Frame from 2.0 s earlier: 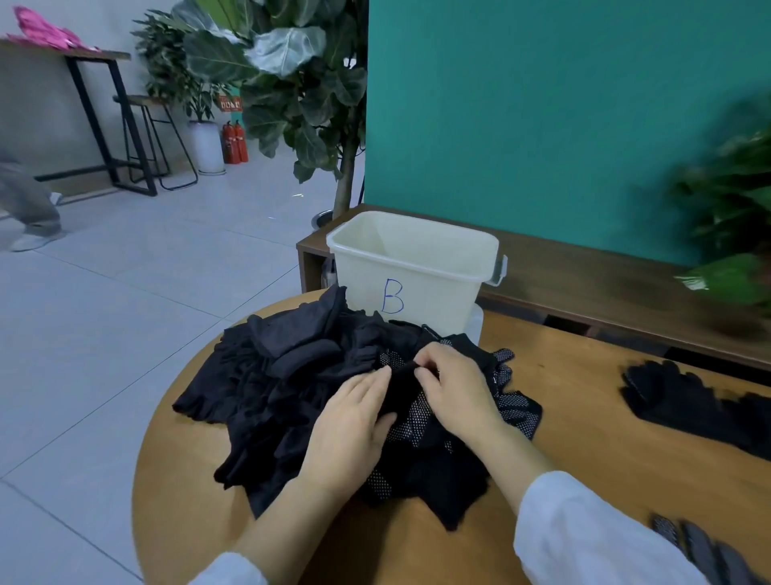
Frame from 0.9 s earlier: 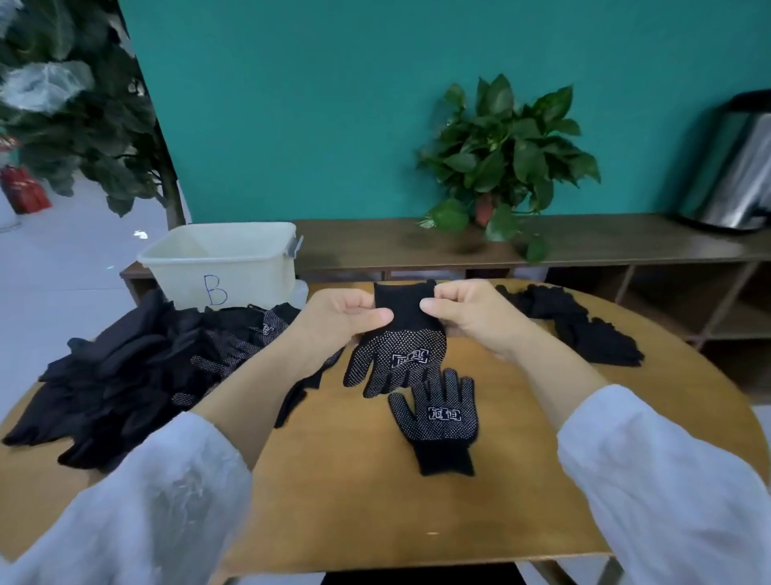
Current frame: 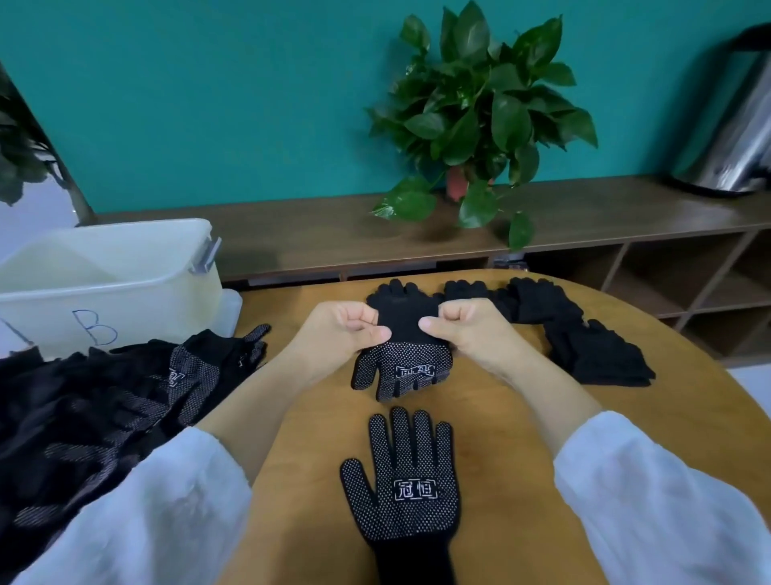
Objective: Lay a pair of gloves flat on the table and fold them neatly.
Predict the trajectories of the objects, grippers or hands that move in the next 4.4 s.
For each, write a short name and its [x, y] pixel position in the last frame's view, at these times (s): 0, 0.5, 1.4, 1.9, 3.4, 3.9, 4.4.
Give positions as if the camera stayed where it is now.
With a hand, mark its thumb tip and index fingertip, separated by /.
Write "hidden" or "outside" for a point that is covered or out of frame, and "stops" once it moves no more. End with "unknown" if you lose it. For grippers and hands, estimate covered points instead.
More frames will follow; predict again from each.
black dotted work glove: [406, 355] [407, 421] [410, 491] [409, 497] [393, 496] [401, 476] [401, 499]
black dotted work glove: [407, 495] [407, 495] [405, 509] [404, 513] [385, 509] [389, 502] [388, 514]
left hand: [386, 335]/[380, 335] [385, 431]/[384, 442] [377, 536]/[390, 534] [381, 544]/[393, 539] [317, 459]/[320, 446] [362, 458]/[361, 467] [343, 455]/[344, 449]
right hand: [418, 322]/[453, 334] [421, 416]/[444, 442] [452, 547]/[426, 541] [456, 553]/[430, 535] [389, 504]/[395, 432] [382, 501]/[400, 486] [388, 523]/[396, 446]

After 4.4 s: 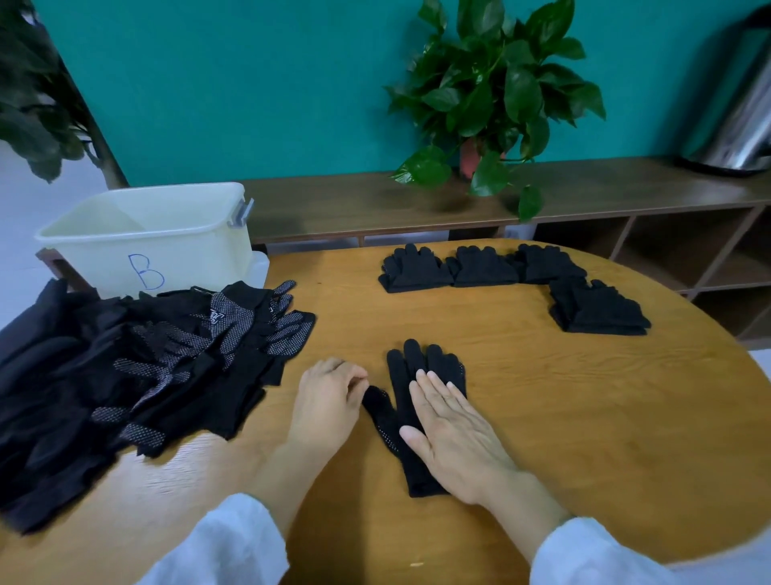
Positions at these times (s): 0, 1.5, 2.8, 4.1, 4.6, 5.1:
black dotted work glove: [417, 408] [425, 406] [421, 380] [481, 316] stops
black dotted work glove: [405, 425] [425, 416] [422, 388] [486, 316] hidden hidden
left hand: [365, 381]/[366, 376] [414, 458]/[419, 439] [384, 391]/[391, 368] [484, 341]/[476, 306] [394, 370]/[381, 323] [230, 388]/[232, 369]
right hand: [406, 420]/[412, 370] [448, 487]/[426, 413] [458, 385]/[456, 365] [491, 340]/[489, 307] [445, 374]/[444, 342] [319, 392]/[310, 358]

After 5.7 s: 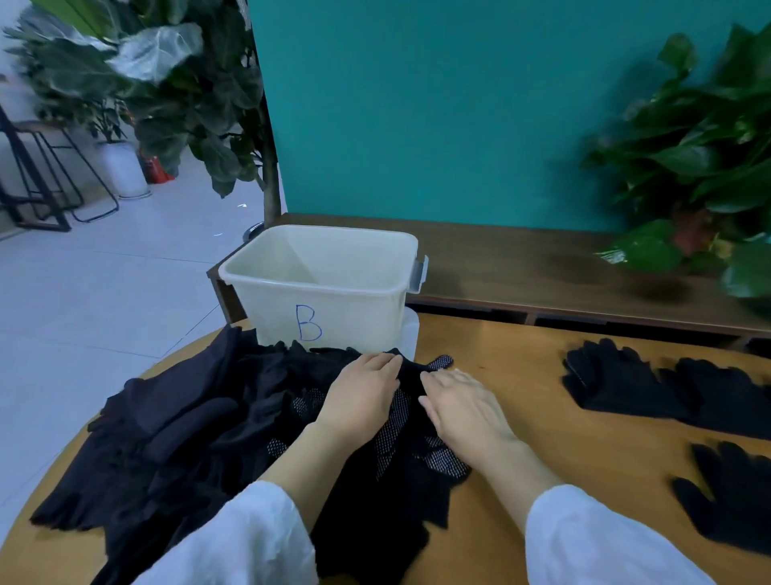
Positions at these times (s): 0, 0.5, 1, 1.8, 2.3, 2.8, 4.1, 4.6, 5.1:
black dotted work glove: [395, 410] [394, 413] [399, 375] [525, 569] outside outside outside outside outside
left hand: [387, 386]/[390, 366] [383, 388]/[386, 364] [384, 328]/[376, 324] [456, 350]/[430, 352] [669, 473]/[733, 455] [685, 503]/outside outside outside outside/[599, 541]
right hand: [424, 412]/[430, 398] [410, 391]/[414, 374] [421, 315]/[416, 309] [566, 358]/[607, 383] [662, 435]/[617, 441] outside/[724, 537] outside outside/[671, 583] outside/[655, 550]

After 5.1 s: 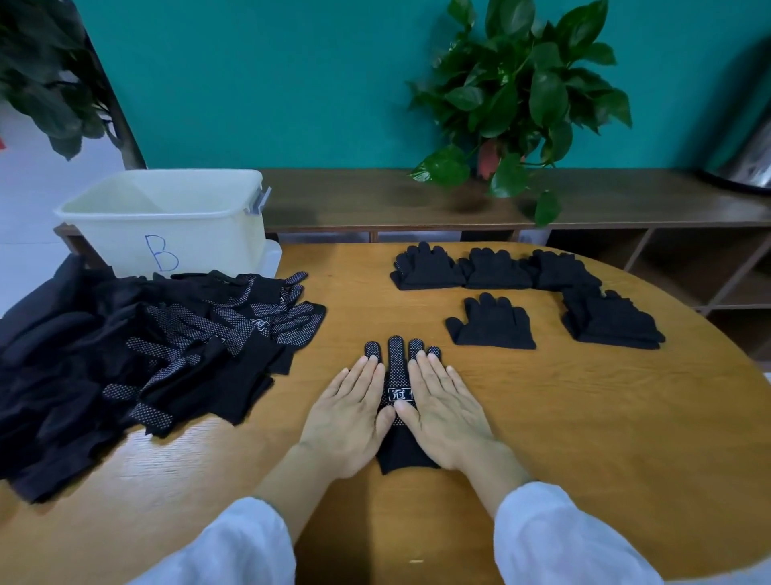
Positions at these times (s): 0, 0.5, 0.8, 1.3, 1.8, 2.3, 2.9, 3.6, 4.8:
black dotted work glove: hidden [224, 350] [224, 350] [224, 350] [224, 350] [227, 342] [256, 323] [325, 326] [514, 407]
left hand: [387, 408]/[382, 354] [336, 400]/[325, 348] [253, 398]/[253, 348] [190, 405]/[208, 385] [219, 381]/[211, 351] [214, 331]/[221, 318] [215, 267]/[205, 297] [290, 285]/[280, 306] [487, 459]/[503, 444]
right hand: [407, 399]/[413, 350] [404, 368]/[400, 346] [356, 358]/[352, 339] [265, 372]/[267, 372] [218, 376]/[231, 346] [224, 323]/[217, 318] [263, 255]/[304, 264] [337, 271]/[372, 285] [554, 452]/[536, 437]

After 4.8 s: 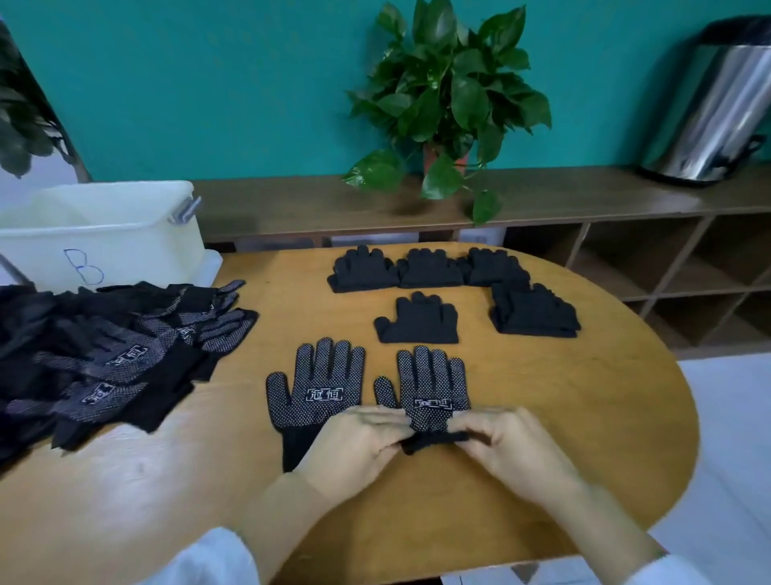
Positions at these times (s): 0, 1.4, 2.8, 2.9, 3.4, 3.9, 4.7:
black dotted work glove: [425, 400] [395, 393] stops
black dotted work glove: [127, 362] [127, 362] [127, 362] [139, 350] [103, 331] [128, 357] [167, 320]
left hand: [397, 454]/[413, 438] [343, 409]/[342, 381] [160, 383]/[169, 366] [143, 376]/[163, 363] [82, 312]/[93, 304] [113, 302]/[111, 299] [187, 259]/[168, 267]
right hand: [458, 442]/[440, 429] [386, 380]/[390, 376] [174, 359]/[171, 361] [169, 372]/[165, 371] [143, 309]/[126, 299] [164, 292]/[194, 310] [217, 275]/[158, 268]

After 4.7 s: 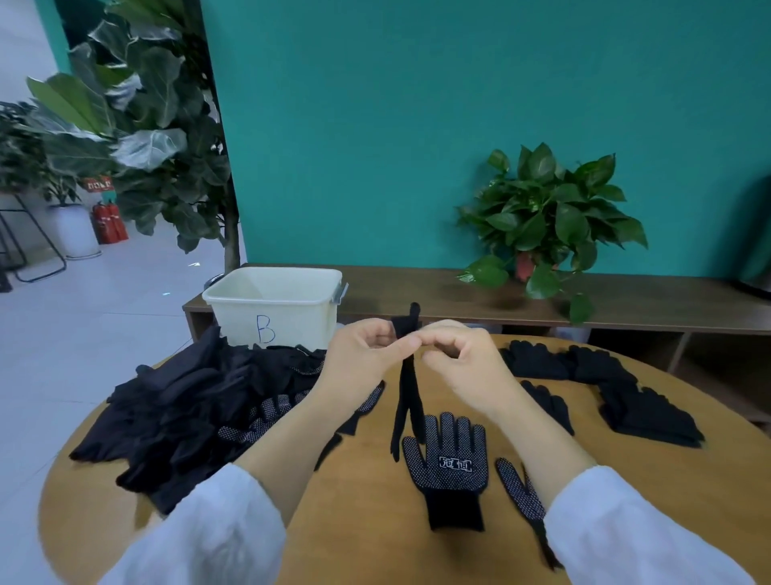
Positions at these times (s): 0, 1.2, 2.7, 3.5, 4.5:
black dotted work glove: [408, 380] [460, 358] [448, 464] [453, 472] [448, 466]
left hand: [419, 339]/[417, 345] [447, 339]/[444, 347] [424, 489]/[437, 490] [412, 504]/[443, 498] [435, 464]/[432, 425]
right hand: [428, 352]/[404, 344] [470, 340]/[500, 358] [488, 493]/[460, 485] [491, 526]/[472, 504] [448, 455]/[457, 421]

